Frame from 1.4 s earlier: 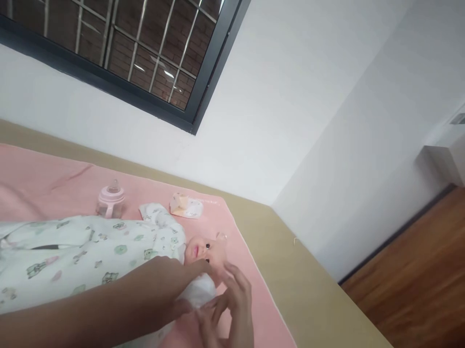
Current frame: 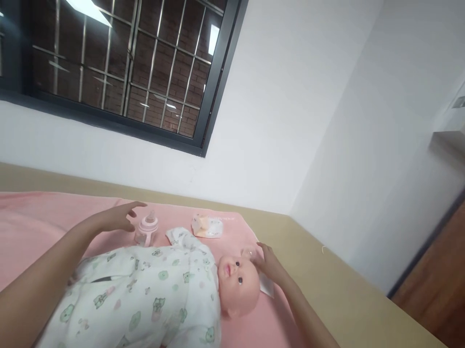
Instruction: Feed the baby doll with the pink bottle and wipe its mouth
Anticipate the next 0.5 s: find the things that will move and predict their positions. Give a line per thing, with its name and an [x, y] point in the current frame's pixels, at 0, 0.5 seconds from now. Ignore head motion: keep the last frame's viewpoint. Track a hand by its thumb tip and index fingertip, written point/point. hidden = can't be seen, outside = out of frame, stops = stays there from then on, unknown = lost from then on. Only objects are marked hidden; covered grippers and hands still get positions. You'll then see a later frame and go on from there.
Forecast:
left hand: [134, 224]/[144, 208] [145, 236]/[152, 221]

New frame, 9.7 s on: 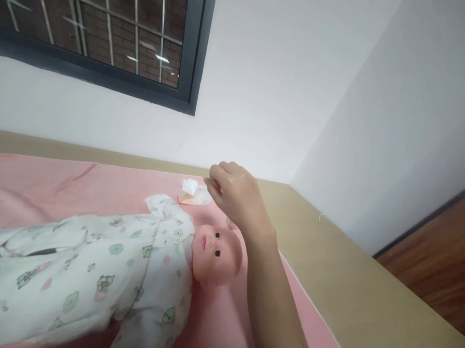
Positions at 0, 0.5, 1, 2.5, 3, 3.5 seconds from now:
pink baby bottle: hidden hidden hidden [117, 176] [111, 193] [109, 196]
right hand: [214, 176]/[213, 187] [235, 199]/[238, 185] [238, 207]/[234, 194] [228, 192]/[229, 183] [224, 205]/[226, 202] [228, 197]/[223, 201]

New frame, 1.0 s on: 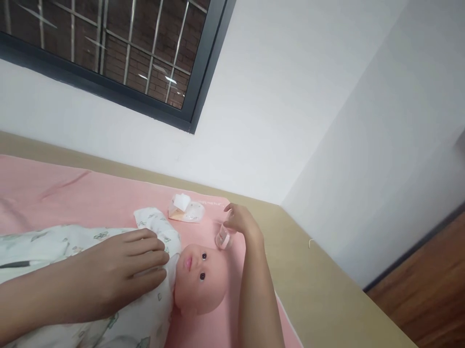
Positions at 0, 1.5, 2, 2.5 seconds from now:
pink baby bottle: hidden [111, 187] [100, 204] [98, 206]
left hand: [153, 267]/[167, 285] [118, 186]/[120, 166] [96, 200]/[103, 187] [99, 196]/[95, 169]
right hand: [228, 226]/[225, 212] [219, 210]/[221, 200] [214, 223]/[217, 219] [218, 215]/[214, 218]

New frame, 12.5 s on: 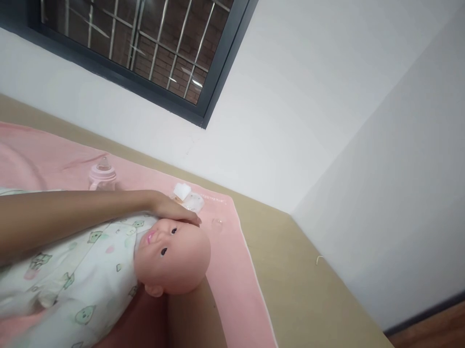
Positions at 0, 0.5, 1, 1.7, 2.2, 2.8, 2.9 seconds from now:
baby doll in white printed onesie: hidden [90, 268] [95, 268] [95, 263] stops
white wipe: [182, 190] [182, 190] [182, 190] [182, 190] [182, 190] [170, 194] [175, 196]

